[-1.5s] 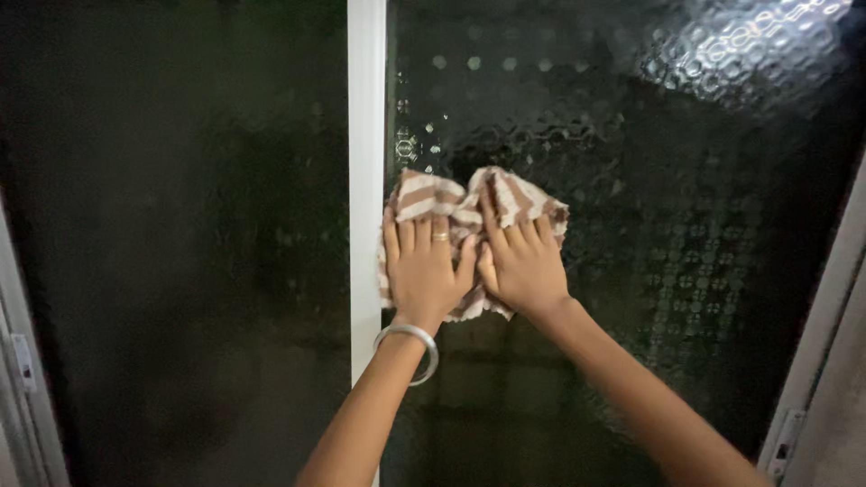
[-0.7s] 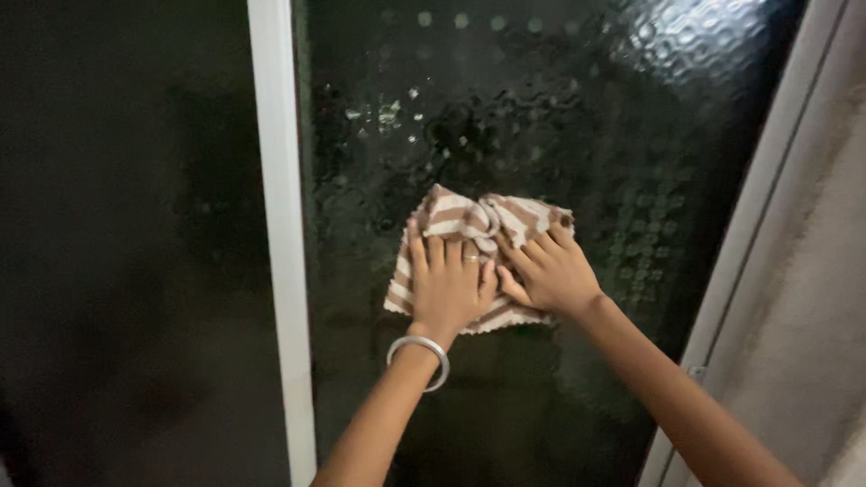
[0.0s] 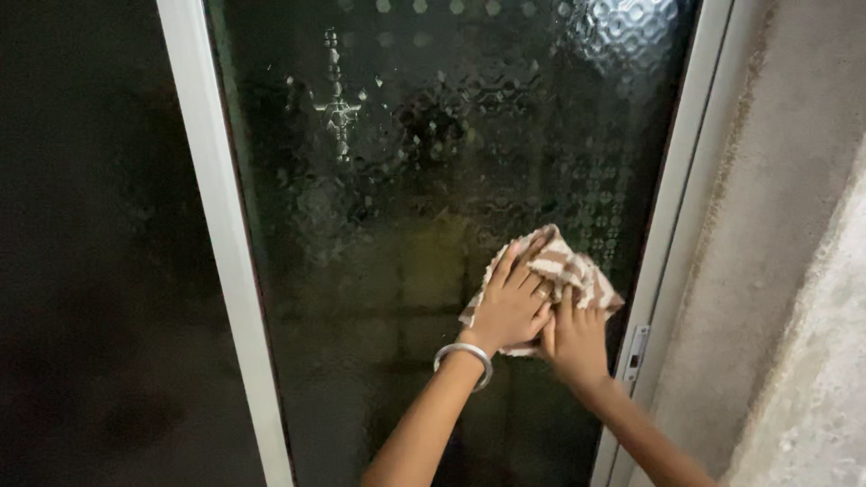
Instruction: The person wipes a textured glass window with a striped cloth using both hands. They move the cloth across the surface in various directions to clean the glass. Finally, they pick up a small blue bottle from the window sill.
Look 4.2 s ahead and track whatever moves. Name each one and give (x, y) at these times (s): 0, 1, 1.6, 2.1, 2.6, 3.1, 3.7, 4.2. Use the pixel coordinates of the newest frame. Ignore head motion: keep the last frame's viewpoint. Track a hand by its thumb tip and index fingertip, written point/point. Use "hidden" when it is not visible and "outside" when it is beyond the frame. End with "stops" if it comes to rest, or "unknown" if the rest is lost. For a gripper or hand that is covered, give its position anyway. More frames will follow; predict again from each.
brown and white striped cloth: (548, 284) (411, 339) (420, 378) (522, 361) (534, 397) (435, 396) (401, 458) (436, 461)
left hand: (552, 303)/(556, 266) (408, 346)/(393, 332) (426, 388)/(411, 388) (523, 378)/(516, 355) (532, 413)/(524, 386) (432, 417)/(414, 402) (402, 474)/(364, 478) (433, 480)/(408, 468)
right hand: (549, 318)/(569, 284) (417, 361)/(424, 328) (438, 395)/(427, 369) (530, 375)/(537, 355) (529, 409)/(545, 388) (442, 412)/(450, 378) outside/(411, 436) outside/(459, 447)

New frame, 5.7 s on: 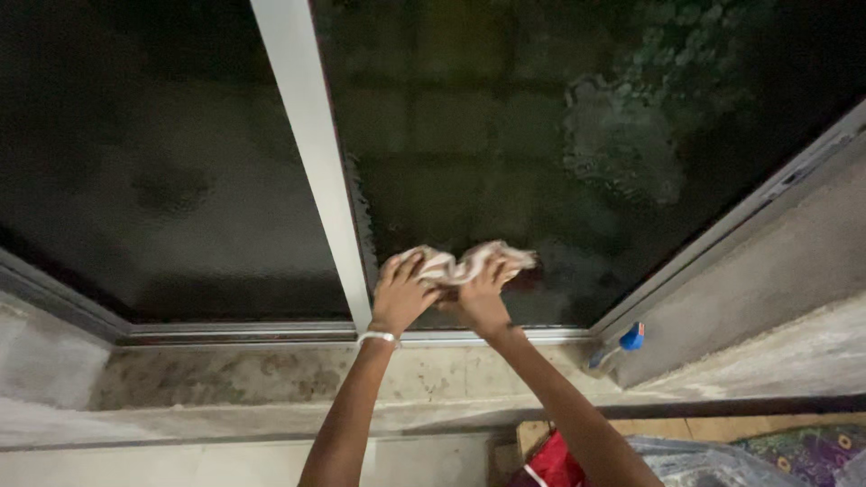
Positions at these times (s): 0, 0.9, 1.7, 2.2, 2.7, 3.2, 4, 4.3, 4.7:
brown and white striped cloth: (457, 268) (493, 327) (647, 160) outside outside hidden hidden outside outside
left hand: (438, 294)/(426, 281) (469, 330)/(479, 317) (629, 184)/(701, 117) outside outside unknown
right hand: (443, 307)/(460, 260) (482, 363)/(510, 327) (609, 206)/(657, 179) outside outside unknown

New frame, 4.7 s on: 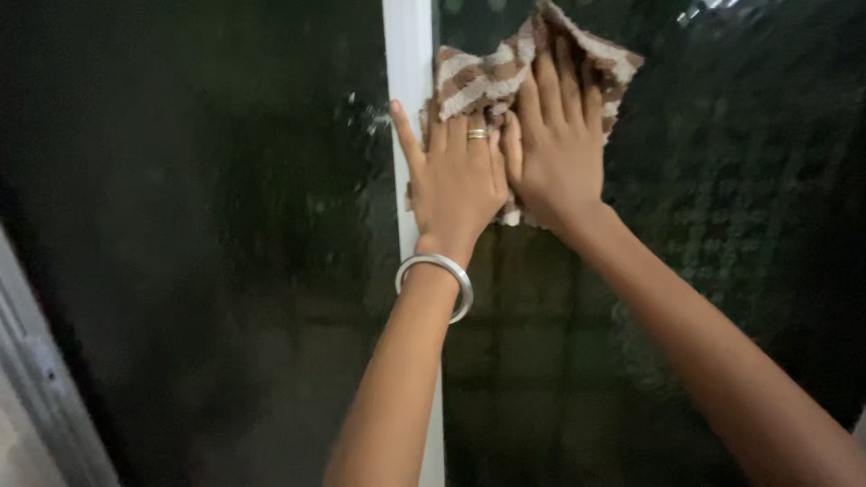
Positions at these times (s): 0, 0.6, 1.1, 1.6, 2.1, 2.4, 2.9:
brown and white striped cloth: (507, 108) (507, 217) (493, 346) (468, 454) outside outside outside
left hand: (492, 142)/(473, 125) (494, 250)/(481, 223) (482, 377)/(467, 357) (461, 480)/(452, 440) outside outside outside
right hand: (510, 115)/(529, 60) (509, 238)/(524, 189) (494, 371)/(504, 329) (472, 477)/(469, 445) outside outside outside

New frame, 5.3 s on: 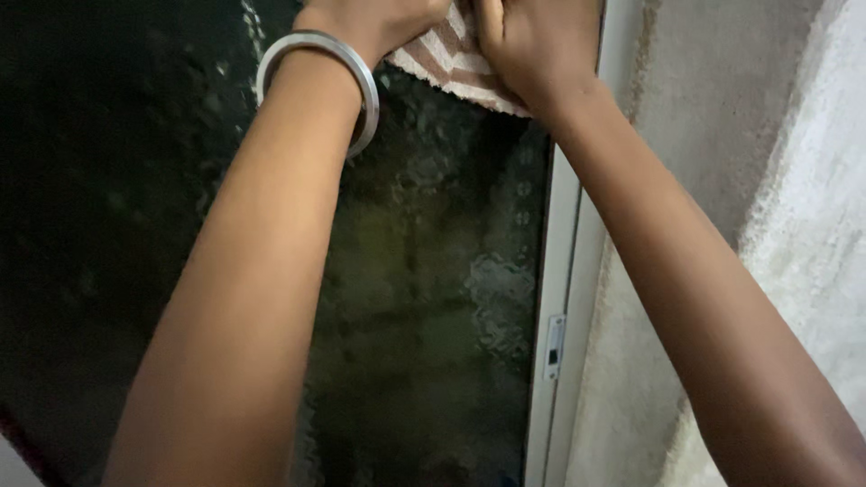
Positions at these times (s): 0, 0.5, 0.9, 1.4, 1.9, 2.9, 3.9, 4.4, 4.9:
brown and white striped cloth: hidden (482, 120) (522, 147) (561, 151) (550, 327) outside outside outside outside

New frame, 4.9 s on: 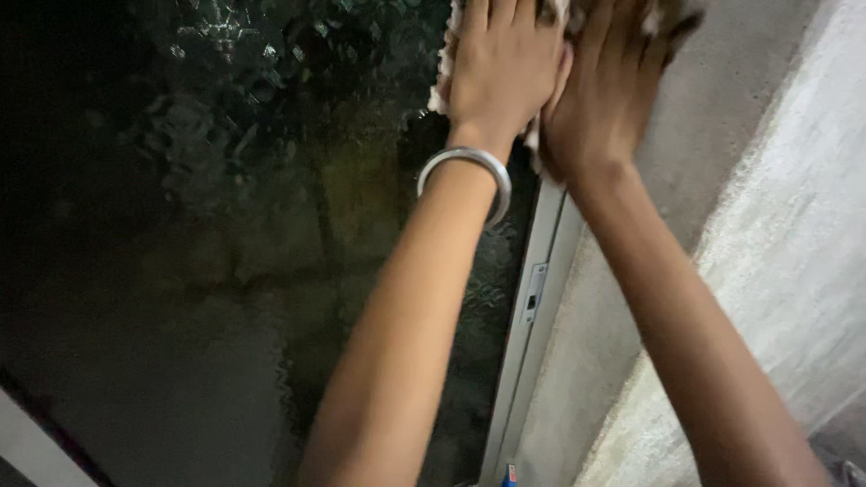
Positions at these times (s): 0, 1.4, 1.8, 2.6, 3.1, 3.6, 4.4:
brown and white striped cloth: (548, 61) (581, 215) (580, 266) (539, 383) (480, 455) outside outside
right hand: (565, 47)/outside (578, 251)/(630, 200) (577, 305)/(624, 254) (522, 430)/(561, 380) outside/(505, 453) outside outside

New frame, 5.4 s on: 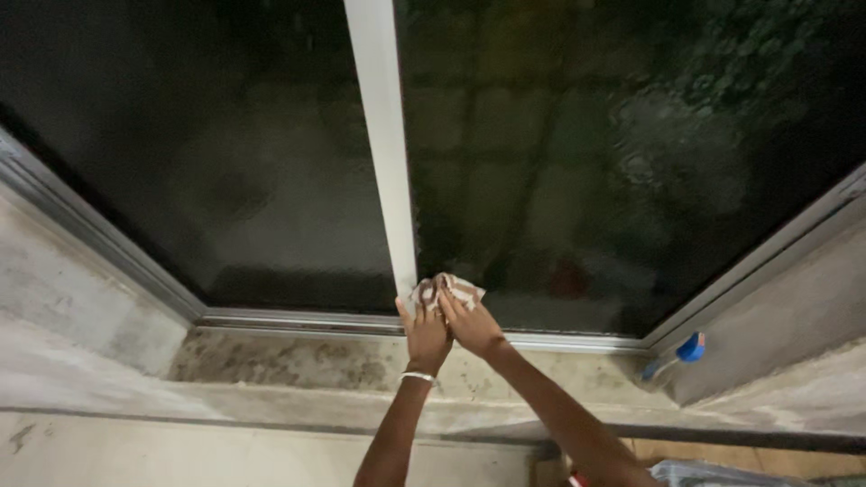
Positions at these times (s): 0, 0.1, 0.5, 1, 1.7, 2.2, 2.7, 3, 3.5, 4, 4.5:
brown and white striped cloth: (441, 296) (441, 290) (442, 253) (468, 238) (606, 262) (562, 251) (479, 239) (479, 219) (545, 227) (626, 217) (633, 246)
left hand: (451, 318)/(439, 287) (451, 310)/(439, 281) (451, 279)/(435, 249) (477, 260)/(463, 219) (600, 279)/(618, 259) (555, 266)/(552, 241) (484, 258)/(473, 231) (493, 245)/(478, 210) (566, 248)/(538, 220) (629, 243)/(630, 201) (623, 270)/(632, 237)
right hand: (453, 320)/(442, 290) (454, 313)/(444, 283) (456, 282)/(440, 253) (494, 258)/(484, 227) (590, 309)/(623, 274) (541, 285)/(580, 254) (476, 277)/(500, 236) (481, 259)/(495, 216) (558, 258)/(566, 223) (611, 250)/(643, 222) (611, 281)/(648, 250)

